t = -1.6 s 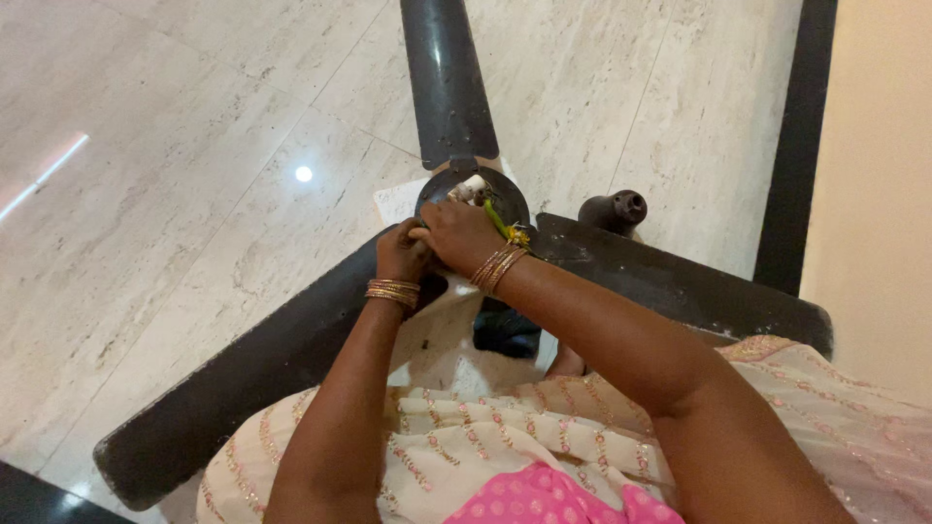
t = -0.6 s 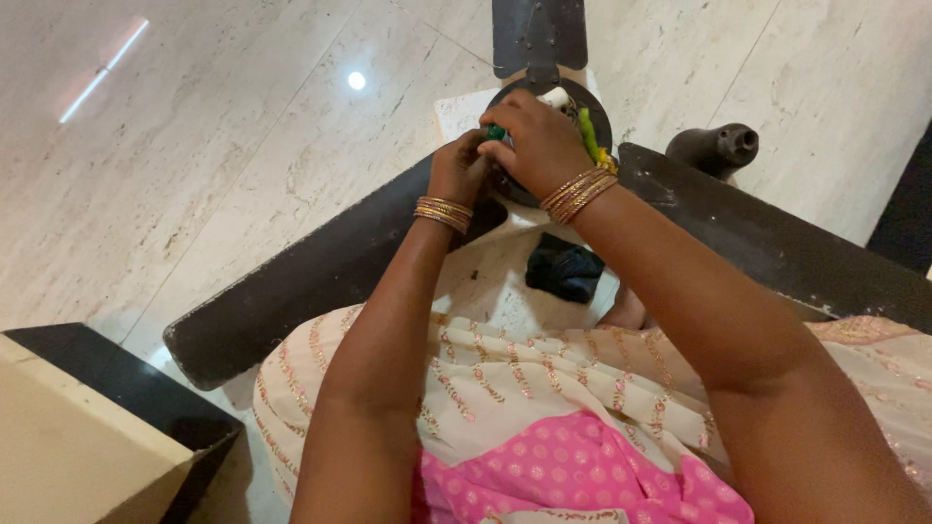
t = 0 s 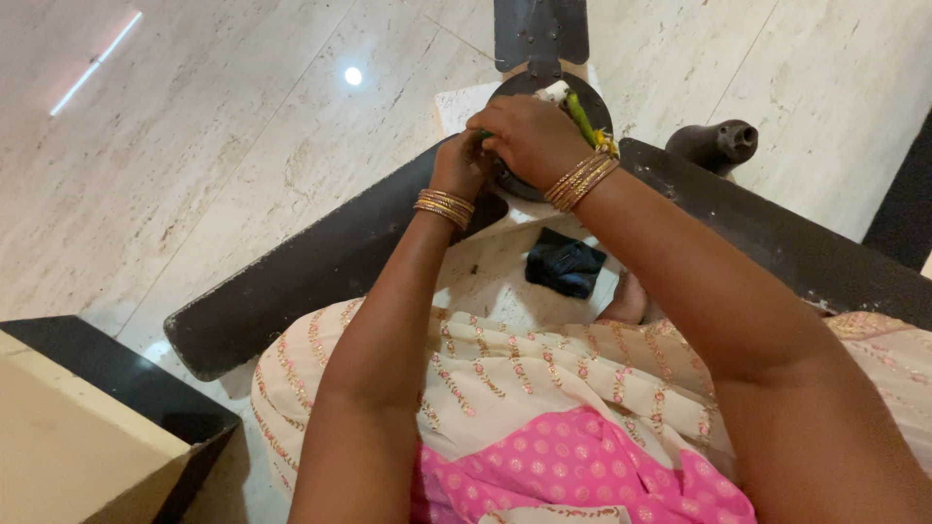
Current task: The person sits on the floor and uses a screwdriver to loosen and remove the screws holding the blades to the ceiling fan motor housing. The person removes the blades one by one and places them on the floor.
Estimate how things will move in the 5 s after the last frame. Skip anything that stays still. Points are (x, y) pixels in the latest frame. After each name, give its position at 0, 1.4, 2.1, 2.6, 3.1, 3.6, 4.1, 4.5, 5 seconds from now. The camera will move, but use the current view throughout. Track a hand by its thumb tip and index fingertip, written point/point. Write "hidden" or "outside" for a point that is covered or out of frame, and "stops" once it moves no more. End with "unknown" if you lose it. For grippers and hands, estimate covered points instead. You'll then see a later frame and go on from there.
green-handled screwdriver: (484, 135) (498, 119) (486, 124) (501, 120) hidden hidden hidden (495, 120) (509, 116)
right hand: (482, 147)/(474, 126) (490, 131)/(473, 98) (489, 133)/(470, 108) (488, 126)/(502, 98) (488, 148)/(466, 128) (483, 130)/(475, 103) (486, 140)/(478, 109) (497, 125)/(466, 92) (487, 124)/(499, 102)

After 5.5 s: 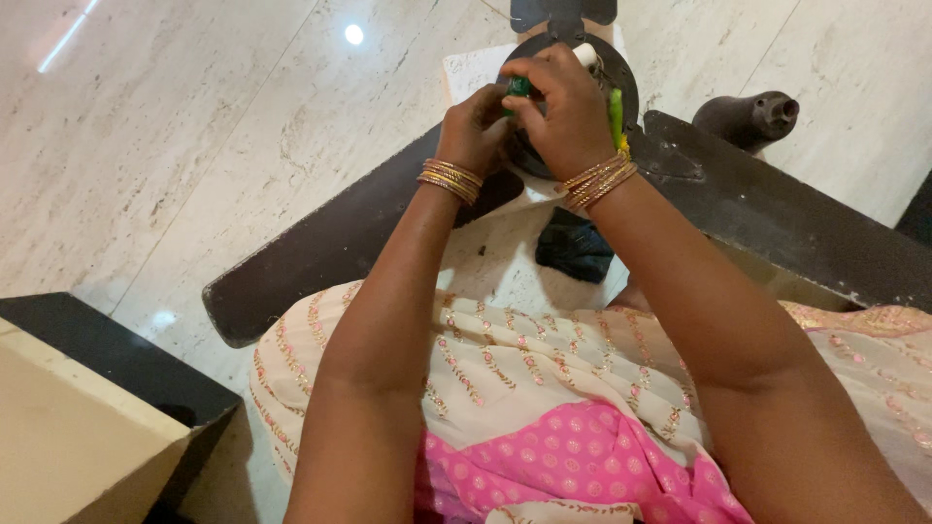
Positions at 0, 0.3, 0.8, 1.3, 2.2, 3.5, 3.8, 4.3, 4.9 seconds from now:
green-handled screwdriver: (517, 90) (511, 98) (522, 87) (519, 91) (520, 89) (516, 84) (517, 85) (513, 92) (596, 204)
left hand: (514, 115)/(513, 91) (513, 118)/(511, 91) (513, 117)/(514, 94) (515, 116)/(512, 92) (513, 119)/(510, 92) (511, 113)/(509, 92) (511, 114)/(508, 91) (511, 115)/(509, 90) (490, 130)/(492, 127)
right hand: (506, 101)/(506, 68) (500, 108)/(500, 81) (505, 100)/(510, 69) (504, 99)/(505, 76) (499, 99)/(499, 71) (503, 91)/(507, 61) (493, 95)/(504, 64) (502, 88)/(507, 67) (602, 151)/(588, 148)

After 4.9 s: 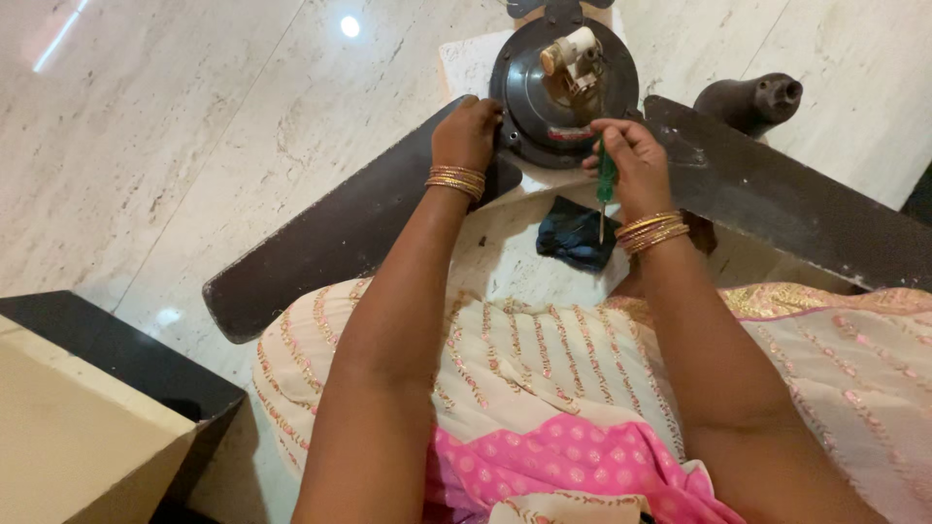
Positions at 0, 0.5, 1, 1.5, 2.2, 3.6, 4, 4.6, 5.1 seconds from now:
green-handled screwdriver: (604, 182) (504, 228) (530, 235) (578, 212) (578, 200) (587, 211) stops
dark brown fan blade: (345, 230) (345, 230) (345, 230) (345, 230) (362, 210) (250, 157) (216, 129) (227, 146) (249, 173)
small metal screw: hidden hidden (509, 177) (512, 202) (515, 231) stops
left hand: (497, 113)/(499, 110) (491, 94)/(478, 100) (512, 178)/(501, 175) (505, 229)/(507, 227) (451, 203)/(461, 231) (331, 193)/(309, 177) (269, 175)/(263, 177) (349, 158)/(346, 163) (411, 234)/(401, 209)
right hand: (609, 129)/(595, 127) (488, 239)/(489, 220) (516, 241)/(518, 229) (562, 212)/(562, 205) (563, 199)/(564, 192) (573, 210)/(576, 200) stops

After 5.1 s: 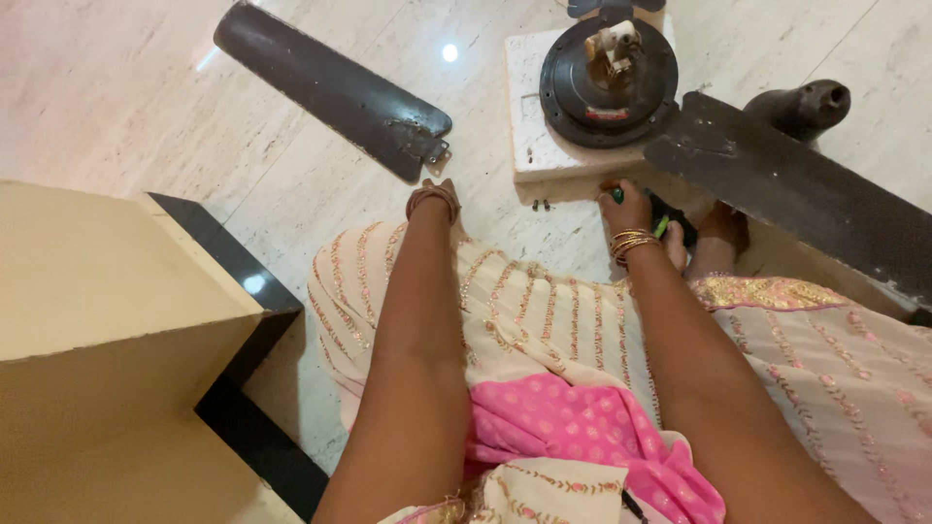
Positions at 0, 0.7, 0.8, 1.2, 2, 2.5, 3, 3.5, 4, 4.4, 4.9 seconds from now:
green-handled screwdriver: (616, 195) (619, 193) (613, 196) (570, 205) (713, 105) (699, 106) (679, 98) (680, 121) (682, 117) (673, 128) (684, 120)
left hand: (448, 199)/(443, 176) (438, 183)/(425, 186) (434, 176)/(423, 178) (406, 146)/(403, 151) (543, 210)/(551, 156) (547, 204)/(558, 150) (559, 204)/(581, 140) (554, 202)/(571, 146) (568, 201)/(575, 147) stops
right hand: (603, 194)/(606, 185) (604, 193)/(608, 185) (600, 195)/(606, 183) (563, 200)/(569, 185) (724, 95)/(731, 93) (704, 106)/(703, 94) (684, 106)/(685, 93) (686, 129)/(700, 114) (680, 125)/(688, 114) (682, 136)/(667, 131) (684, 110)/(700, 105)

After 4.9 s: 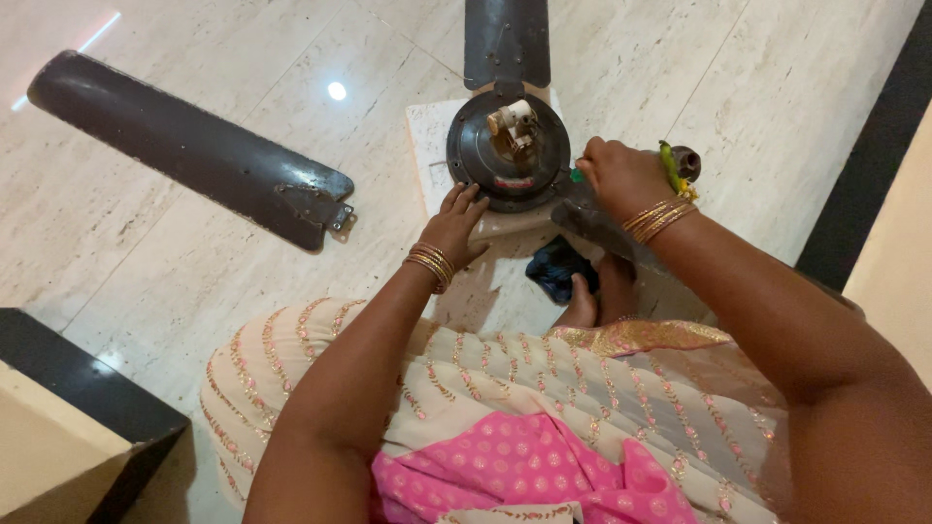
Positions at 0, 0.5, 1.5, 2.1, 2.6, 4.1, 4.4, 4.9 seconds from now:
right hand: (577, 166)/(589, 162) (588, 173)/(581, 163) (576, 168)/(569, 147) (572, 170)/(569, 143) (580, 160)/(564, 137) (578, 165)/(577, 142) (576, 175)/(569, 143) (577, 173)/(568, 143)

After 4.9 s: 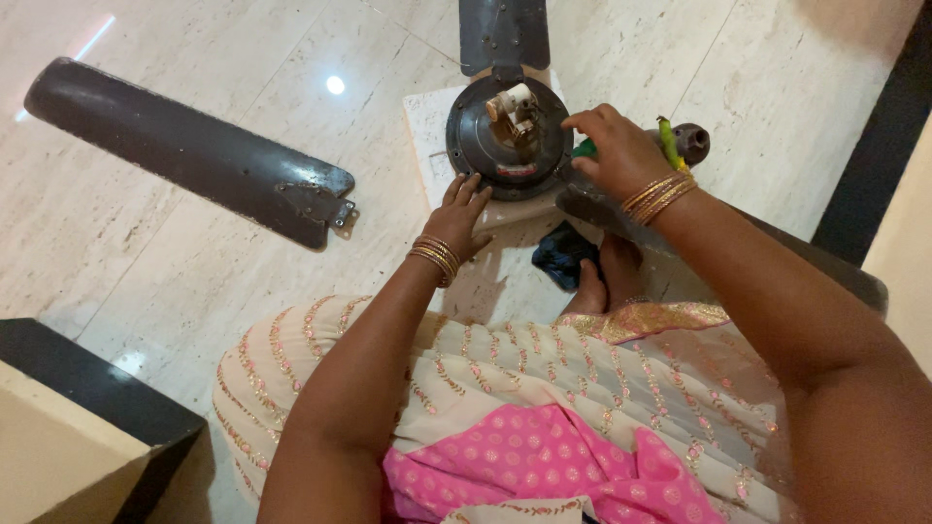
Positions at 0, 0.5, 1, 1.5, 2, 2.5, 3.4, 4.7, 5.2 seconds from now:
green-handled screwdriver: (584, 148) (579, 153) (581, 154) (579, 154) (582, 149) (567, 159) (596, 133) (598, 134) (601, 126)
right hand: (581, 158)/(571, 128) (581, 159)/(561, 138) (589, 159)/(564, 136) (589, 158)/(560, 141) (594, 152)/(565, 134) (581, 159)/(545, 145) (598, 116)/(601, 106) (595, 114)/(605, 114) (600, 120)/(620, 107)

